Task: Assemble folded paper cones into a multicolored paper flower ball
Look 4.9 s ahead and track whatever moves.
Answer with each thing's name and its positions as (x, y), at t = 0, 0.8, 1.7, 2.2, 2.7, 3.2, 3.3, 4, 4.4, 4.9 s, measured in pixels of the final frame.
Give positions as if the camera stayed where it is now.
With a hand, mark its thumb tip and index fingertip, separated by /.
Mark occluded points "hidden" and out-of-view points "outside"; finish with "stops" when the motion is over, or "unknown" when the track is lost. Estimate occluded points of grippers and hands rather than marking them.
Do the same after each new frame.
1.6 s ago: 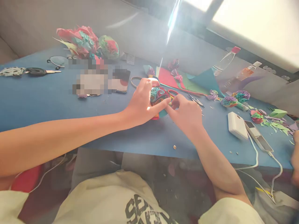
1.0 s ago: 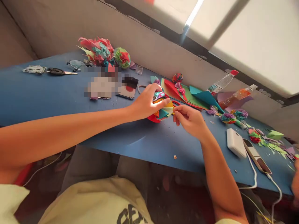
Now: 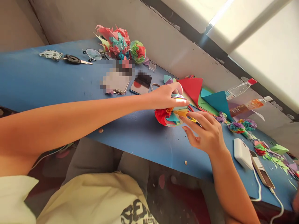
multicolored paper cone flower ball: (171, 111) (175, 116) (175, 117) (174, 117) (174, 116) (179, 116) stops
left hand: (188, 104)/(183, 97) (190, 110)/(186, 103) (192, 113)/(187, 104) (192, 113)/(186, 104) unknown
right hand: (185, 127)/(179, 119) (181, 126)/(178, 123) (182, 123)/(180, 122) (181, 126)/(178, 123) (183, 126)/(178, 123) (185, 127)/(183, 128) (186, 127)/(183, 128) (181, 133)/(179, 125) (187, 129)/(181, 124) (186, 129)/(182, 122)

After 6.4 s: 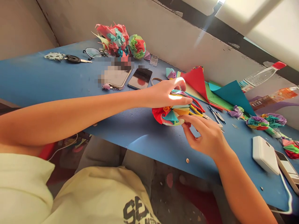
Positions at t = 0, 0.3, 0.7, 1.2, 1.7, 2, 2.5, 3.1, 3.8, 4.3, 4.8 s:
right hand: (186, 125)/(180, 121) (186, 126)/(179, 120) (181, 123)/(175, 117) (181, 123)/(175, 116) (183, 117)/(177, 116) (181, 125)/(179, 114) (184, 127)/(178, 116) (188, 120)/(181, 116) stops

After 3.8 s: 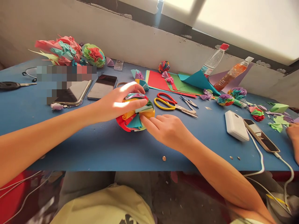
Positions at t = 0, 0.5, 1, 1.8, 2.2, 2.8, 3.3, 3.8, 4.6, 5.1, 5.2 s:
right hand: (150, 121)/(144, 118) (150, 121)/(144, 119) (151, 122)/(143, 119) (151, 122)/(145, 119) (151, 125)/(142, 120) (145, 128)/(141, 119) (145, 127)/(145, 124) (146, 127)/(145, 125) (148, 123)/(143, 121) (152, 122)/(146, 124) (152, 123)/(146, 124)

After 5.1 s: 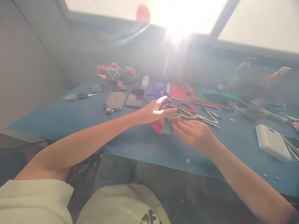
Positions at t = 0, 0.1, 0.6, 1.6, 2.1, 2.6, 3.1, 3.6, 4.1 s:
right hand: (179, 126)/(174, 127) (179, 126)/(174, 128) (177, 127)/(174, 127) (179, 123)/(176, 124) (203, 108)/(199, 108) (205, 105)/(203, 104) (183, 128)/(181, 127) (184, 129)/(183, 128) (184, 130)/(185, 130)

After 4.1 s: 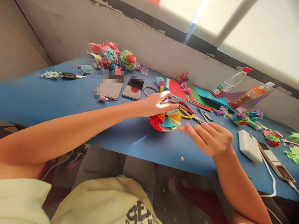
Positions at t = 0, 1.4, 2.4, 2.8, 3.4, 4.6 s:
multicolored paper cone flower ball: (165, 116) (165, 116) (165, 116) (166, 116) (167, 117) (173, 115)
left hand: (179, 105)/(173, 103) (178, 104)/(172, 102) (178, 105)/(171, 103) (178, 105)/(171, 104) (177, 103)/(170, 106) (173, 119)/(184, 103)
right hand: (183, 128)/(185, 129) (185, 127)/(182, 124) (181, 127)/(177, 123) (183, 128)/(180, 116) (181, 125)/(186, 108) (191, 113)/(185, 104)

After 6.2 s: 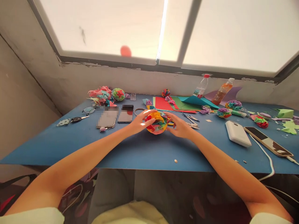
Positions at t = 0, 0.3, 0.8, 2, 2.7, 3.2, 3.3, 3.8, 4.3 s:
left hand: (155, 118)/(157, 111) (157, 121)/(156, 113) (158, 123)/(156, 115) (155, 124)/(158, 113) (147, 122)/(156, 116) (150, 121)/(153, 117) (150, 121)/(153, 117) (156, 125)/(162, 113) (137, 108)/(139, 108)
right hand: (166, 128)/(163, 112) (166, 127)/(165, 112) (164, 129)/(163, 122) (163, 128)/(162, 126) (162, 127)/(162, 124) (163, 128)/(160, 126) (164, 127)/(161, 126) (166, 124)/(165, 116) (167, 124)/(164, 116)

